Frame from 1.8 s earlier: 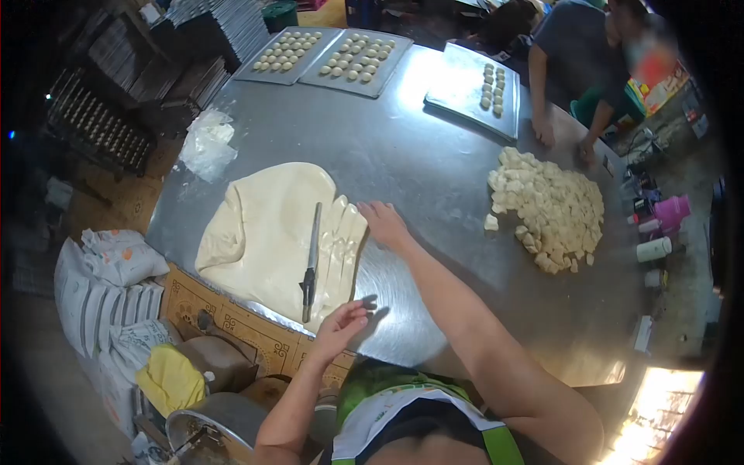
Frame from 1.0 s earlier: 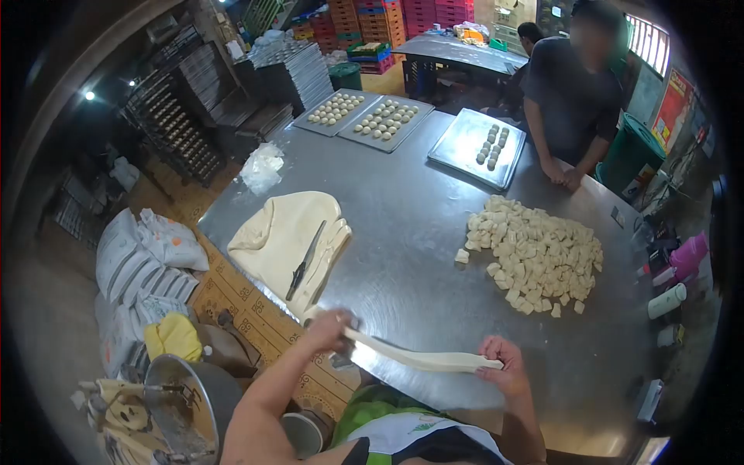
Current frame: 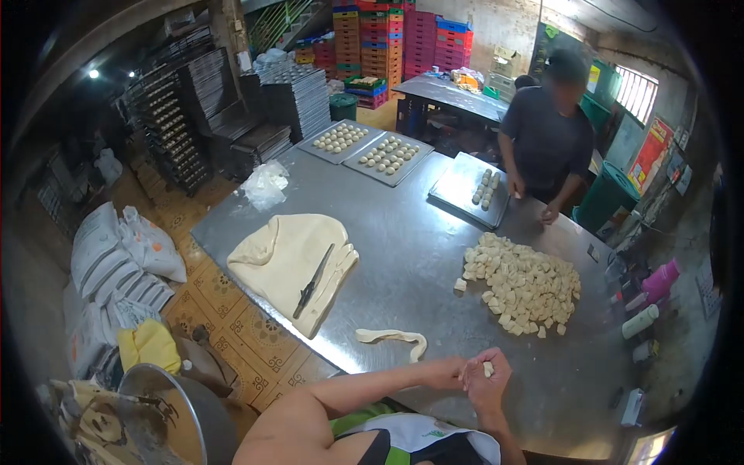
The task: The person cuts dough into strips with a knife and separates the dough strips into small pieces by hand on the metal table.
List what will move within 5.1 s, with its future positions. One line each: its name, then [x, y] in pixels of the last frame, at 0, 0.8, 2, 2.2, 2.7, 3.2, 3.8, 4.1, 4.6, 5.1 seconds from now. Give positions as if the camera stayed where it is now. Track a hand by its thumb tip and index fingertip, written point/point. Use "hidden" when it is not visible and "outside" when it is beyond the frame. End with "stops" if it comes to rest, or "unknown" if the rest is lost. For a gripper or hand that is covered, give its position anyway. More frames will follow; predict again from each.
long dough strip: [412, 339] [427, 346] [426, 343] [425, 342] [419, 339] [415, 338] [414, 340] [409, 339] [407, 339] [403, 349]
left hand: [463, 391]/[483, 367] [461, 382]/[469, 374] [459, 360]/[470, 354] [461, 365]/[473, 357] [463, 369]/[471, 362] [456, 359]/[472, 352] [456, 356]/[461, 351] [454, 364]/[461, 360] [445, 368]/[458, 362] [444, 361]/[453, 355]
right hand: [470, 357]/[476, 362] [465, 356]/[475, 350] [472, 351]/[478, 342] [477, 350]/[484, 346] [472, 351]/[479, 345] [461, 353]/[471, 343] [459, 355]/[467, 344] [460, 357]/[469, 347] [456, 356]/[467, 345] [449, 355]/[459, 342]

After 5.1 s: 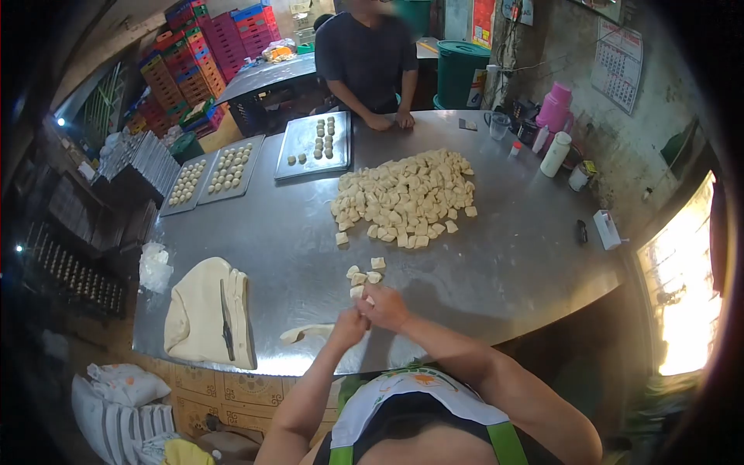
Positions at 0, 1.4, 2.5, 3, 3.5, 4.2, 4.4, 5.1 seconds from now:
long dough strip: [319, 330] [379, 321] [357, 295] hidden hidden hidden hidden hidden
left hand: [362, 317]/[367, 306] [375, 322]/[379, 309] [363, 303]/[367, 289] [361, 295]/[362, 281] [352, 304]/[356, 291] [348, 302]/[349, 275] [354, 288]/[343, 253] [388, 293]/[384, 278]
right hand: [356, 312]/[359, 294] [377, 300]/[384, 288] [353, 303]/[357, 290] [358, 307]/[361, 298] [360, 299]/[365, 287] [350, 299]/[357, 287] [354, 289]/[354, 279] [383, 282]/[382, 261]

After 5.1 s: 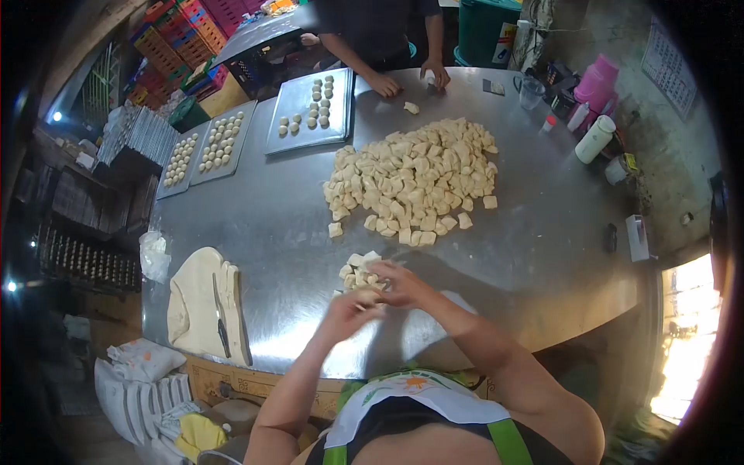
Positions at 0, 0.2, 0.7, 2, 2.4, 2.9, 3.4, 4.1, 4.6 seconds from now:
long dough strip: [236, 314] [236, 314] [236, 314] [247, 349] [333, 348] [358, 339] [327, 345] [380, 349] [353, 350]
handful of small dough pieces: [364, 276] [359, 287] [387, 215] hidden hidden hidden hidden hidden hidden
left hand: [374, 321]/[372, 302] [349, 306]/[340, 286] [333, 261]/[324, 246] [248, 339]/[232, 324] [275, 360]/[271, 353] [323, 357]/[316, 346] outside unknown
right hand: [375, 295]/[376, 268] [375, 298]/[373, 265] [364, 235]/[360, 210] [255, 368]/[254, 358] [394, 368]/[410, 350] [395, 344]/[402, 334] [374, 350]/[382, 341] [434, 355]/[443, 345] [413, 359]/[421, 350]

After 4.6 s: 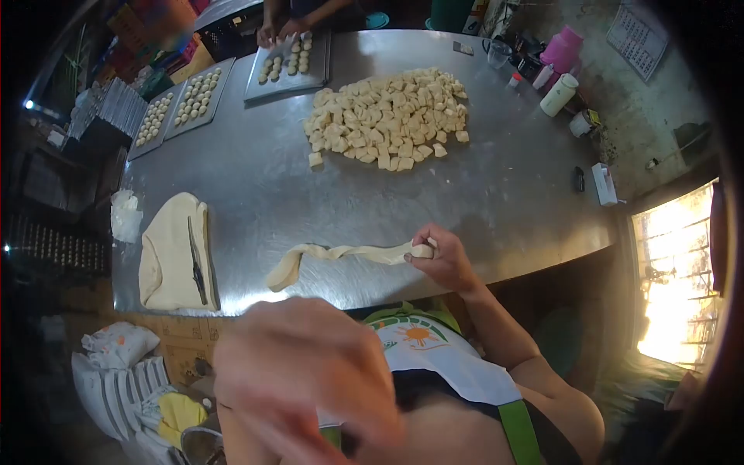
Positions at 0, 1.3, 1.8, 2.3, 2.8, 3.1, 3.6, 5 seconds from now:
long dough strip: [346, 251] [381, 251] [349, 248] [304, 259] [303, 262] [290, 261] [284, 267] [277, 269]
left hand: [384, 437]/[378, 399] [377, 248]/[383, 238] [361, 222]/[367, 214] [356, 216]/[361, 203] [368, 232]/[373, 216] [358, 231]/[363, 214] [355, 226]/[355, 208] [342, 234]/[349, 219]
right hand: [409, 257]/[418, 244] [377, 227]/[386, 216] [346, 225]/[359, 212] [358, 230]/[361, 217] [367, 214]/[373, 201] [347, 227]/[353, 209] [343, 237]/[348, 221] [331, 231]/[336, 212]

